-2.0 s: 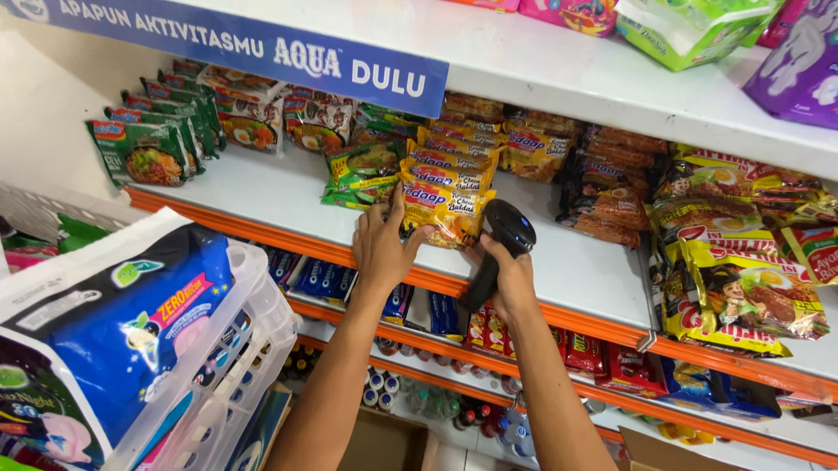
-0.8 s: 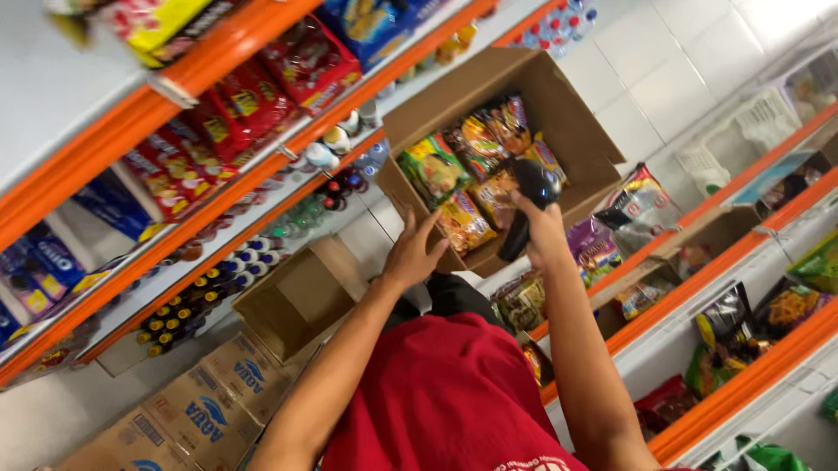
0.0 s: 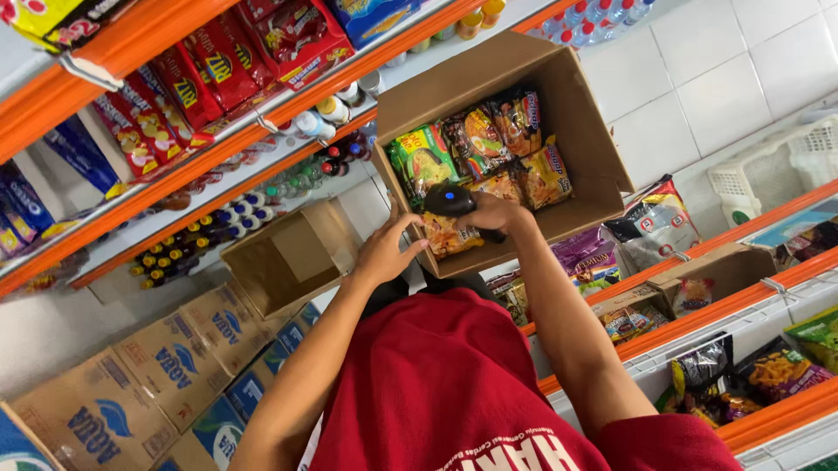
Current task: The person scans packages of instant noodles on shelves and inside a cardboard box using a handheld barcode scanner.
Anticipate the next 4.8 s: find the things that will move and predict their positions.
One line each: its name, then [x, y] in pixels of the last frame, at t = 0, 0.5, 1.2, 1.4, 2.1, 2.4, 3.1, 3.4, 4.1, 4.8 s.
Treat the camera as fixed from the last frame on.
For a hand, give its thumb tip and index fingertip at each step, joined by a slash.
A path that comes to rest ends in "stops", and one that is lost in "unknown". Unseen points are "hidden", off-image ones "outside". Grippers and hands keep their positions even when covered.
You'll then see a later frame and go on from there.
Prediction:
black handheld barcode scanner: [450, 201] [460, 202] [460, 181] [453, 182] [362, 202] [346, 215] [344, 204] [348, 204] [346, 208] [366, 210]
yellow Sedaap noodle packet: [449, 233] [454, 237] [383, 195] [357, 194] [223, 167] [165, 195] [188, 180] [188, 172] [204, 165] [229, 200]
left hand: [426, 241]/[418, 218] [436, 253]/[419, 211] [368, 225]/[366, 197] [326, 229]/[304, 182] [204, 230]/[220, 202] [21, 296]/[78, 233] [81, 244]/[127, 198] [193, 232]/[183, 194] [194, 220]/[210, 195] [240, 250]/[217, 250]
right hand: [452, 230]/[449, 204] [472, 229]/[470, 210] [429, 216]/[443, 178] [408, 216]/[423, 185] [315, 241]/[315, 195] [294, 247]/[299, 217] [288, 229]/[306, 188] [291, 225]/[308, 187] [285, 234]/[299, 195] [311, 231]/[334, 197]

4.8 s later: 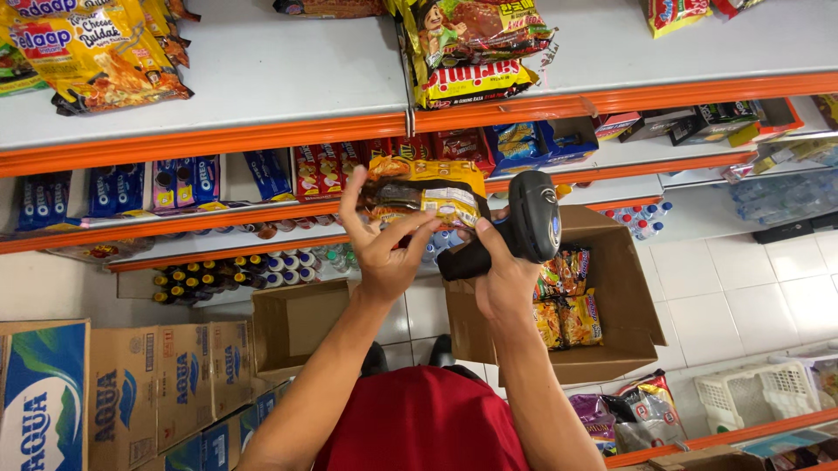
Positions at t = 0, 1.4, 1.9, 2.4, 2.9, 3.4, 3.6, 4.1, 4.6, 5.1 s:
black handheld barcode scanner: [530, 218] [515, 206] [531, 216] [516, 232] [440, 265] [429, 258] [417, 238] [313, 173] [191, 154] [70, 52]
yellow Sedaap noodle packet: [424, 194] [426, 191] [435, 195] [399, 187] [363, 189] [330, 206] [337, 237] [253, 211] [127, 153] [27, 13]
left hand: [436, 221]/[428, 214] [430, 228]/[419, 228] [405, 229]/[421, 220] [402, 217]/[408, 211] [366, 219]/[366, 206] [330, 234]/[341, 225] [329, 273]/[302, 242] [173, 274]/[119, 244] [73, 211]/[43, 192] outside
right hand: [483, 226]/[505, 208] [470, 221]/[493, 199] [482, 226]/[510, 192] [490, 247]/[492, 236] [417, 291]/[425, 289] [396, 284]/[400, 279] [384, 264]/[398, 234] [275, 220]/[294, 154] [165, 186]/[175, 155] [58, 105]/[67, 82]

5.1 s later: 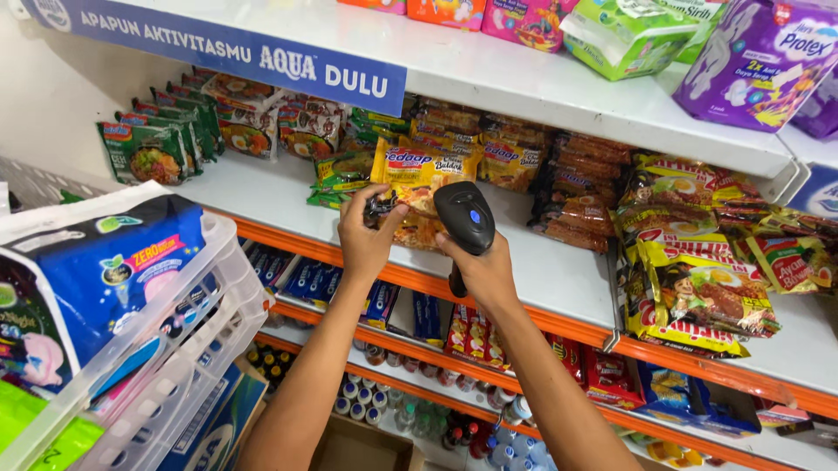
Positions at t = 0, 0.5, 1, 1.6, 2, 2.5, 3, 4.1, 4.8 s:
black handheld barcode scanner: [465, 218] [432, 223] [428, 253] [552, 411] outside outside outside outside [595, 434]
yellow Sedaap noodle packet: [419, 232] [419, 232] [419, 220] [443, 199] hidden hidden hidden hidden hidden
yellow Sedaap noodle packet: [422, 177] [437, 173] [444, 167] [444, 167] hidden hidden hidden hidden hidden
yellow Sedaap noodle packet: outside outside outside outside outside outside outside [628, 452] [514, 401]
left hand: [402, 209]/[384, 190] [407, 185]/[390, 167] [417, 254]/[402, 235] [500, 363]/[495, 360] outside outside outside [584, 456]/[586, 444] [491, 423]/[491, 402]
right hand: [437, 241]/[445, 230] [431, 239]/[452, 203] [437, 268]/[442, 237] [546, 427]/[574, 407] outside outside outside outside [543, 452]/[564, 423]

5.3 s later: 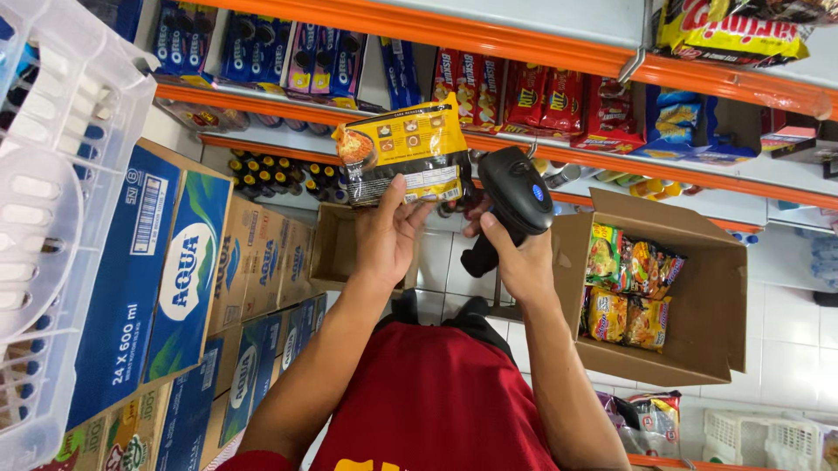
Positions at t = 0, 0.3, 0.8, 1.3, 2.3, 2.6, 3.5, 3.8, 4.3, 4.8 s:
black handheld barcode scanner: [515, 194] [497, 208] [471, 216] [500, 162] [436, 189] [431, 192] [490, 27] outside outside outside
yellow Sedaap noodle packet: [402, 154] [387, 145] [378, 134] [396, 142] [343, 102] [345, 104] [366, 67] outside outside outside
left hand: [399, 185]/[406, 171] [386, 173]/[391, 157] [380, 164]/[383, 143] [394, 170]/[407, 160] [353, 136]/[360, 122] [355, 137]/[361, 122] [366, 144]/[336, 57] [334, 22]/outside outside outside
right hand: [485, 218]/[487, 195] [473, 231]/[470, 214] [450, 243]/[453, 245] [453, 188]/[468, 169] [416, 219]/[420, 211] [412, 222]/[415, 216] [430, 70]/[464, 3] outside outside outside

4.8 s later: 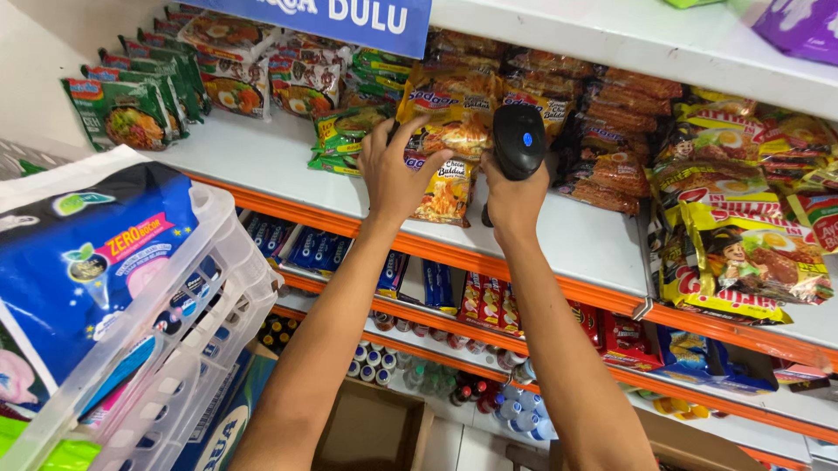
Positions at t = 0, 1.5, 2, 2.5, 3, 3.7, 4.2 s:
black handheld barcode scanner: [519, 141] [678, 422] outside outside outside outside outside
left hand: [451, 155]/[425, 120] [598, 416]/[585, 410] outside outside outside stops
right hand: [483, 157]/[501, 145] [642, 417]/[651, 405] outside outside outside outside outside

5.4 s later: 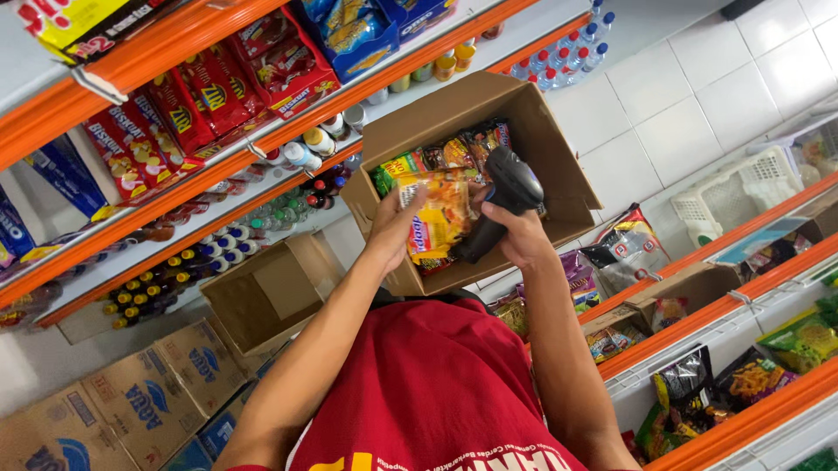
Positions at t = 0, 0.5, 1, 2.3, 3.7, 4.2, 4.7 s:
black handheld barcode scanner: [511, 184] [520, 185] [519, 180] [528, 197] [527, 192] [535, 191] [526, 200]
yellow Sedaap noodle packet: [436, 216] [421, 192] [435, 226] [426, 180] [461, 196] [464, 186] [425, 171]
left hand: [417, 190]/[419, 183] [406, 193]/[400, 171] [412, 211]/[435, 210] [422, 206]/[409, 176] [450, 236]/[433, 174] [437, 209]/[434, 185] [383, 175]/[401, 165]
right hand: [484, 209]/[482, 194] [491, 213]/[492, 197] [473, 202]/[490, 176] [488, 210]/[506, 194] [489, 209]/[504, 191] [490, 207]/[511, 185] [505, 212]/[508, 197]

